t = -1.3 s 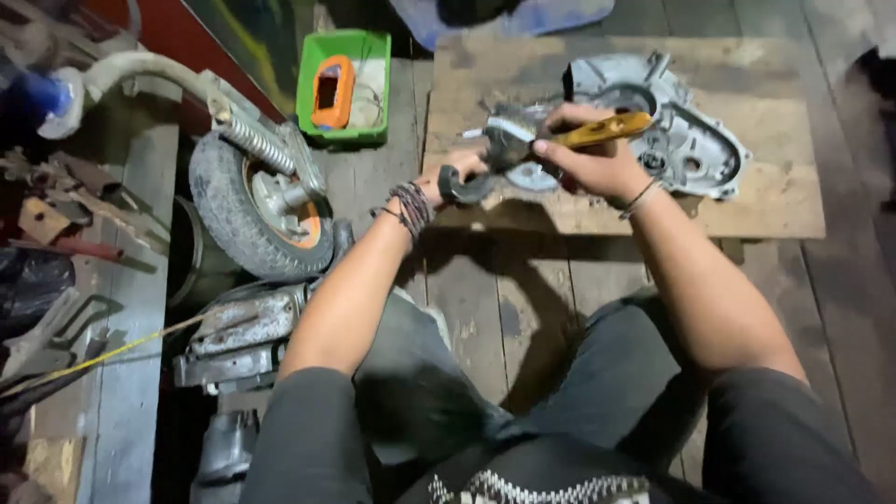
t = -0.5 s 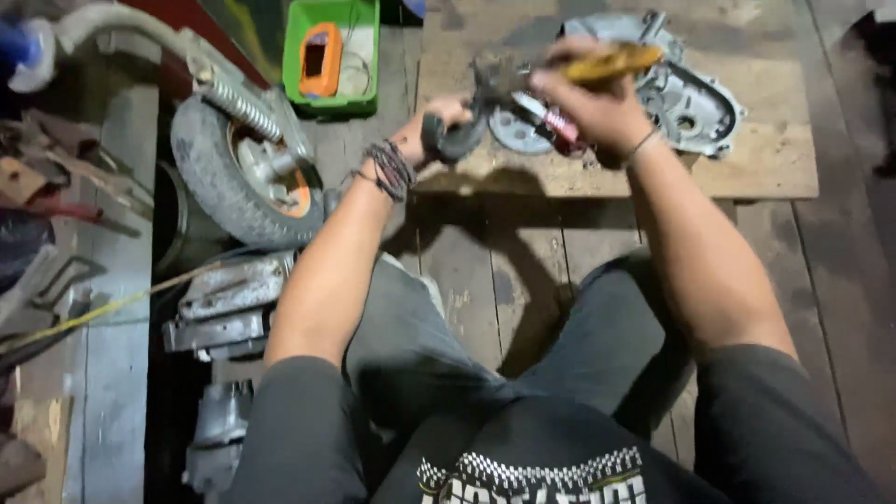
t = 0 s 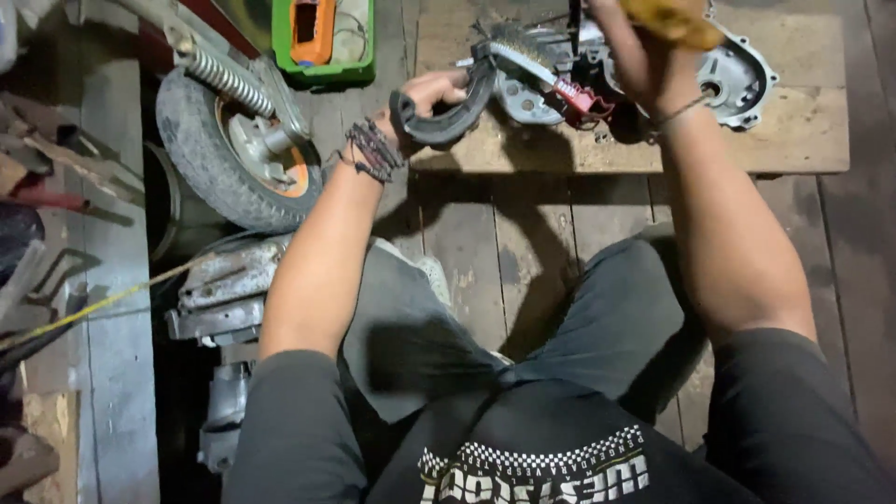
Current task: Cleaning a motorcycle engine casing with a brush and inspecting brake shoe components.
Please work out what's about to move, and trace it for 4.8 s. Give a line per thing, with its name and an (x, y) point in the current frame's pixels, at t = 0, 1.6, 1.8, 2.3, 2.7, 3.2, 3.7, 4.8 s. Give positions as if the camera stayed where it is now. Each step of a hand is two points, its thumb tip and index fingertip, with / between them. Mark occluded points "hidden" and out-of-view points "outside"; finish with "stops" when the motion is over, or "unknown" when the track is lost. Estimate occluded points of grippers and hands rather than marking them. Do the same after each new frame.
curved metal brake shoe: (459, 120) (451, 96) (442, 92) (437, 103) (433, 96) (435, 97) (438, 102) (447, 82)
yellow-handled brush: (661, 17) (633, 41) (596, 67) (510, 140) (527, 174) (529, 155) stops
red-handled wire brush: (543, 77) (543, 77) (543, 77) (543, 77) (543, 77) (530, 72) (544, 69) (580, 11)
left hand: (456, 103)/(469, 85) (438, 78)/(449, 59) (435, 88)/(434, 67) (429, 82)/(427, 42) (421, 74)/(412, 40) (427, 80)/(421, 46) (430, 90)/(424, 56) (440, 79)/(437, 60)
right hand: outside/(604, 11) (579, 38)/(596, 38) (558, 85)/(562, 54) (505, 109)/(506, 99) (524, 127)/(524, 118) (569, 97)/(570, 90) (571, 95)/(575, 83) (529, 41)/(540, 36)

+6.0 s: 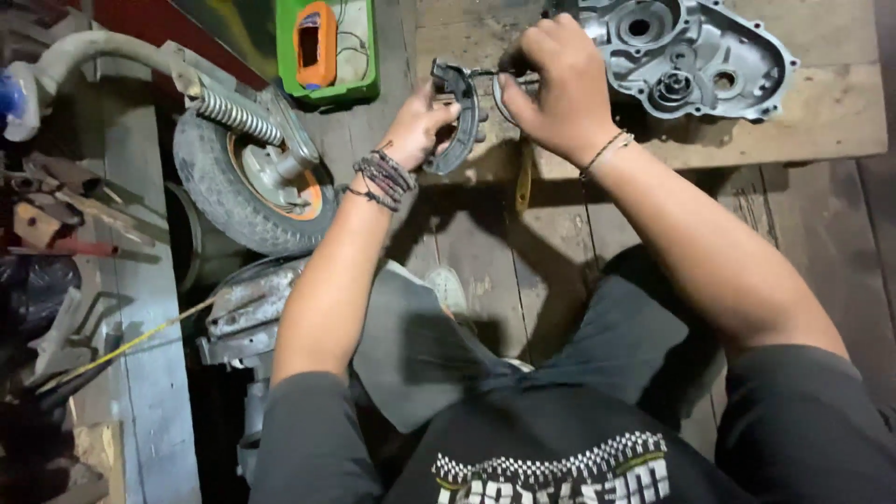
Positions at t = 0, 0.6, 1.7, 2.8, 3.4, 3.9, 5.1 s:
curved metal brake shoe: (466, 122) (481, 113) (478, 117) (487, 118) (480, 110) (482, 121) (488, 135)
thin metal scraping tool: (501, 74) (494, 62) (493, 75) (488, 73) (487, 73) (518, 56) (513, 75)
left hand: (454, 101)/(458, 77) (469, 101)/(470, 72) (465, 106)/(457, 70) (476, 105)/(481, 82) (471, 90)/(466, 62) (470, 104)/(471, 78) (477, 126)/(484, 99)
right hand: (510, 66)/(522, 55) (501, 79)/(499, 66) (510, 83)/(507, 71) (489, 68)/(497, 75) (493, 88)/(491, 65) (522, 68)/(513, 57) (528, 79)/(518, 76)

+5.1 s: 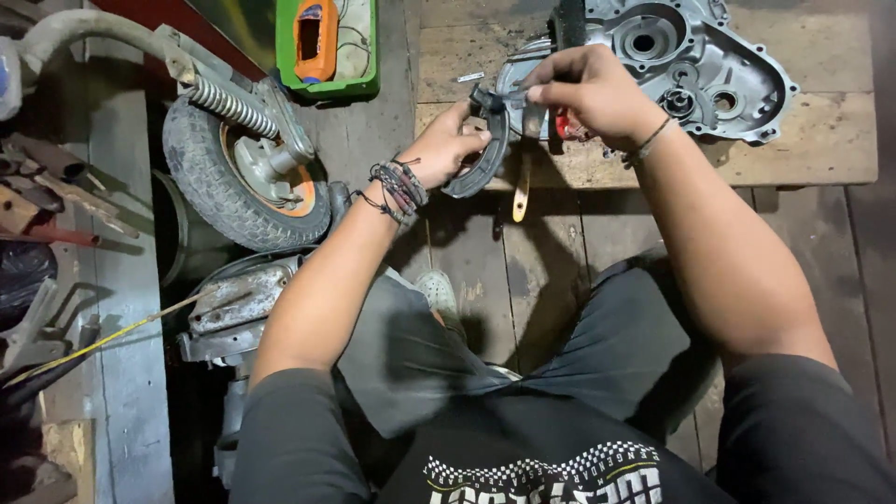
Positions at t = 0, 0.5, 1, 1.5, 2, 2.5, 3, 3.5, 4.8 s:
curved metal brake shoe: (493, 148) (494, 158) (485, 159) (465, 66) (401, 78) (427, 87) (428, 86) (420, 86) (430, 84)
thin metal scraping tool: (521, 91) (536, 53) (519, 82) (520, 63) (521, 40) (507, 74) (503, 73) (505, 76) (510, 62)
left hand: (483, 139)/(490, 113) (483, 142)/(498, 121) (460, 94)/(479, 108) (418, 53)/(419, 19) (345, 37)/(379, 30) (375, 40)/(413, 46) (382, 35)/(414, 38) (367, 30)/(403, 36) (397, 42)/(424, 58)
right hand: (536, 96)/(526, 92) (550, 67)/(546, 49) (516, 116)/(501, 69) (518, 66)/(528, 18) (531, 51)/(521, 27) (495, 75)/(490, 69) (488, 84)/(498, 80) (503, 72)/(509, 79) (504, 76)/(516, 72)

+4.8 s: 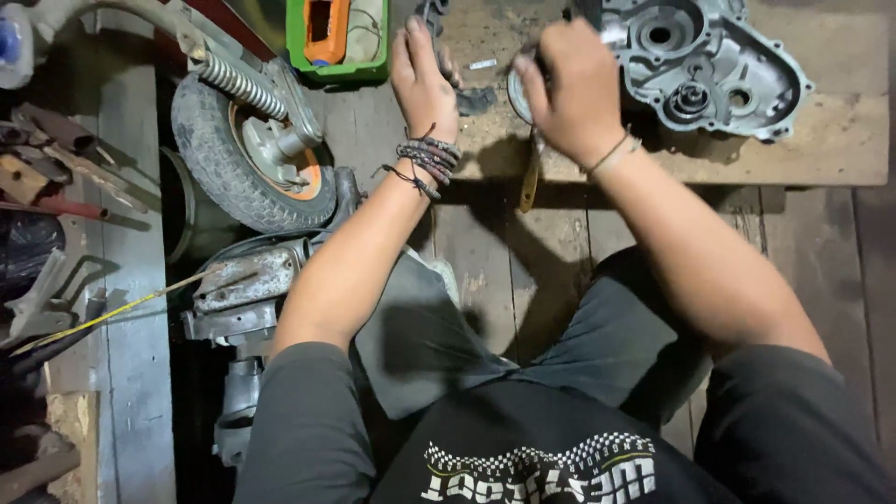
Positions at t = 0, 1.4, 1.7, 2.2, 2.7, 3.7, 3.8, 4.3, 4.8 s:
thin metal scraping tool: (526, 53) (559, 41) (542, 45) (527, 58) (504, 93) (526, 71) (503, 101) (517, 66) (526, 70)
left hand: (414, 29)/(439, 46) (401, 18)/(432, 29) (401, 17)/(427, 30) (390, 18)/(422, 12) (414, 21)/(441, 25) (412, 23)/(444, 34) (423, 27)/(453, 36) (414, 23)/(438, 20) (407, 26)/(436, 20)
right hand: (519, 67)/(531, 64) (555, 42)/(565, 44) (538, 52)/(549, 47) (527, 66)/(537, 62) (506, 83)/(523, 88) (523, 79)/(534, 73) (508, 92)/(519, 89) (519, 75)/(529, 69) (513, 81)/(525, 80)

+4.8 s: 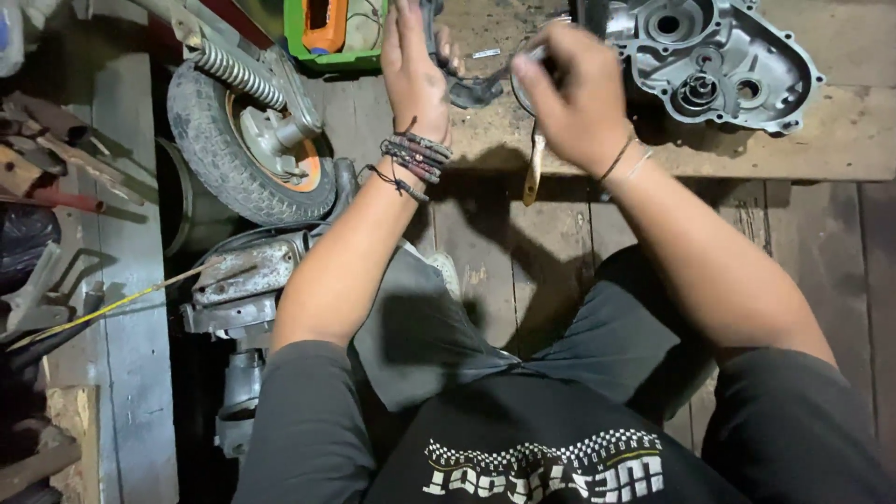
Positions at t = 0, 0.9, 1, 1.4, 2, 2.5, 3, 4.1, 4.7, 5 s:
curved metal brake shoe: (441, 66) (442, 68) (441, 69) (436, 62) (440, 66) (440, 59) (489, 60) (528, 85) (507, 73) (512, 73)
thin metal scraping tool: (529, 57) (528, 51) (524, 56) (513, 58) (525, 46) (532, 40) (571, 27) outside (530, 55) (538, 50)
left hand: (406, 10)/(436, 4) (386, 21)/(433, 21) (386, 21)/(432, 22) (381, 24)/(424, 24) (383, 22)/(426, 18) (400, 24)/(432, 39) (448, 15)/(478, 16) (516, 107)/(494, 91) (500, 94)/(487, 70) (492, 100)/(485, 76)
right hand: (515, 69)/(528, 68) (523, 53)/(537, 48) (516, 57)/(529, 58) (511, 57)/(519, 59) (513, 46)/(524, 59) (531, 45)/(545, 50) (572, 17)/(567, 28) outside (532, 68)/(527, 58) (539, 52)/(541, 51)

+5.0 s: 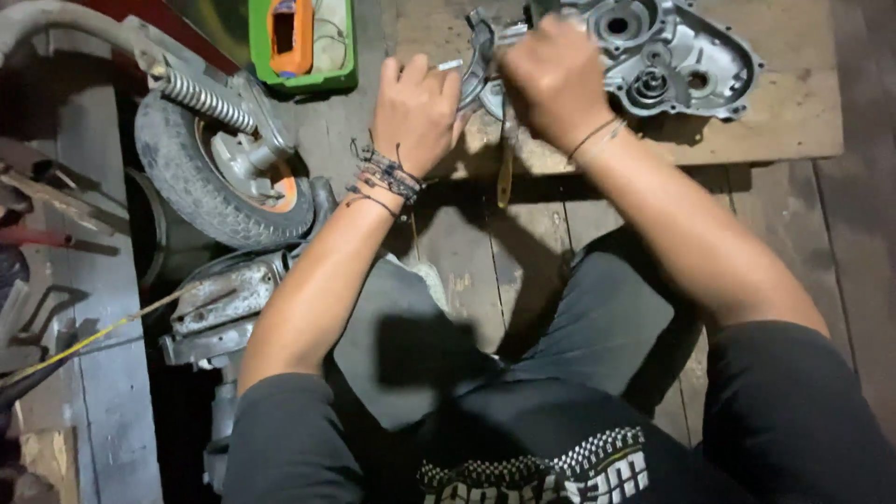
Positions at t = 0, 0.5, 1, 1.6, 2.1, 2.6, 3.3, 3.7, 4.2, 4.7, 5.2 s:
curved metal brake shoe: (473, 81) (474, 87) (477, 91) (483, 105) (484, 98) (472, 98) (433, 68) (425, 80) stops
thin metal scraping tool: (494, 57) (512, 46) (529, 24) outside (553, 25) (525, 50) (520, 45) (523, 48) (551, 16) (535, 50) (504, 73)
left hand: (457, 109)/(447, 85) (459, 116)/(447, 93) (461, 116)/(450, 89) (464, 125)/(454, 99) (468, 127)/(456, 103) (465, 112)/(446, 88) (458, 64)/(468, 82) (438, 79)/(439, 88) (436, 88)/(424, 97) (435, 92)/(427, 99) (434, 86)/(429, 91)

